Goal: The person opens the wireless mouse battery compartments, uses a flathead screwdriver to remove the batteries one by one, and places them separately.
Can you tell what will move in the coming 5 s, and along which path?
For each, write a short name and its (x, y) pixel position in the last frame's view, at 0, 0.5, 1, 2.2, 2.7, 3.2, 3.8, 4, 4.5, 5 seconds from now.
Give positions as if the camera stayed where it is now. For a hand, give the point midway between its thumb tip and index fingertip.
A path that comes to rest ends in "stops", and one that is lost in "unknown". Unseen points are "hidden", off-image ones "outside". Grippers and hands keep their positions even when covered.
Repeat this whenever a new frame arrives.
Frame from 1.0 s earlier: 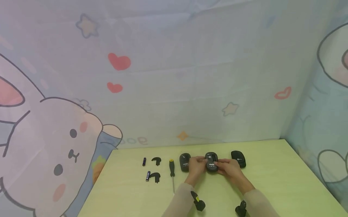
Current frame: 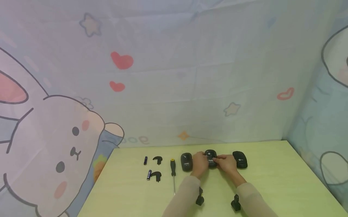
black wireless mouse with red sensor light: (240, 159) (240, 159) (240, 159) (239, 160) (239, 160) (239, 159) (239, 160) (235, 163) (223, 173) (208, 181)
black battery cover: hidden hidden hidden hidden hidden hidden hidden hidden (222, 166) (207, 171)
left hand: (203, 153) (204, 156) (204, 151) (230, 158) (234, 160) (234, 160) (233, 157) (232, 158) (218, 162) (204, 167)
right hand: (211, 155) (212, 156) (213, 158) (238, 160) (238, 160) (238, 159) (236, 157) (234, 156) (222, 162) (208, 173)

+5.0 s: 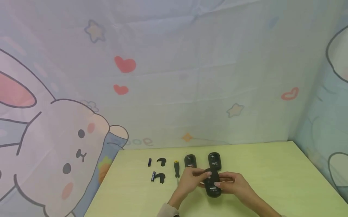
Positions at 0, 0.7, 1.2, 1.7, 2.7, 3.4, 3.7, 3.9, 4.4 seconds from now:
black wireless mouse with red sensor light: (212, 183) (205, 189) (206, 193) (207, 194) (206, 195) (204, 197) (203, 197) (202, 198) (201, 201)
black battery cover: (212, 173) (205, 179) (206, 182) (206, 184) (206, 184) (204, 184) (203, 183) (199, 179) (186, 174)
left hand: (208, 169) (200, 174) (202, 177) (205, 180) (200, 177) (197, 178) (195, 177) (192, 173) (179, 168)
right hand: (212, 175) (204, 184) (206, 187) (206, 189) (204, 190) (203, 191) (203, 192) (202, 192) (200, 194)

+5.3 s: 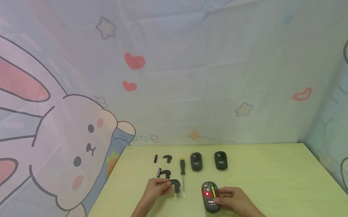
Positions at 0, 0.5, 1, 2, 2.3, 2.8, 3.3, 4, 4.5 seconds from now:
black battery cover: (176, 184) (171, 188) (166, 187) stops
left hand: (171, 178) (166, 181) (162, 181) (161, 178) (164, 175) (170, 169) (175, 162) (181, 158) (181, 159)
right hand: (210, 191) (211, 192) (213, 191) (213, 190) (213, 190) (214, 189) (215, 188) stops

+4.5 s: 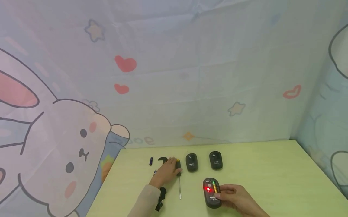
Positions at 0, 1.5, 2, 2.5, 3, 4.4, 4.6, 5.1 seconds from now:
flathead screwdriver with black and yellow handle: (179, 174) (178, 171) (178, 165) (182, 159) (187, 155) (207, 167) (207, 168) (211, 174)
left hand: (177, 160) (177, 156) (176, 149) (180, 142) (186, 139) (204, 157) (205, 159) (210, 167)

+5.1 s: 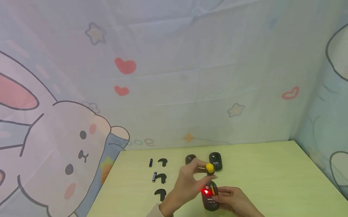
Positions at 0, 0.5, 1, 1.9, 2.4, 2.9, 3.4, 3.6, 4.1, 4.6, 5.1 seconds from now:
black wireless mouse with red sensor light: (210, 196) (208, 199) (208, 198) (207, 202) (207, 203) (206, 206) (206, 208) stops
flathead screwdriver with black and yellow handle: (210, 175) (213, 182) (209, 183) (204, 173) (198, 167) (196, 167) (194, 168) (194, 169) (193, 170) stops
left hand: (209, 167) (212, 175) (208, 177) (201, 164) (195, 155) (192, 153) (189, 154) (189, 155) (188, 157) (186, 158) (185, 157)
right hand: (209, 188) (207, 190) (206, 190) (207, 194) (206, 196) (206, 199) (205, 200) stops

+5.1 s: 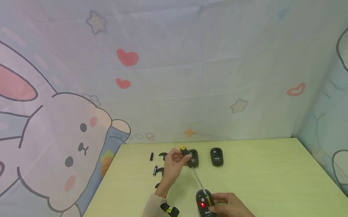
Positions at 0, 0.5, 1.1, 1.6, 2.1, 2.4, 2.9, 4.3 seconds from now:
flathead screwdriver with black and yellow handle: (191, 165) (180, 156) (174, 159) (176, 165) (177, 168) (177, 168) (177, 169) (180, 168)
left hand: (186, 152) (176, 144) (173, 146) (175, 150) (176, 155) (176, 155) (178, 156) (207, 183)
right hand: (205, 197) (208, 194) (208, 194) (208, 193) (209, 193) (210, 193) (210, 192) (209, 189)

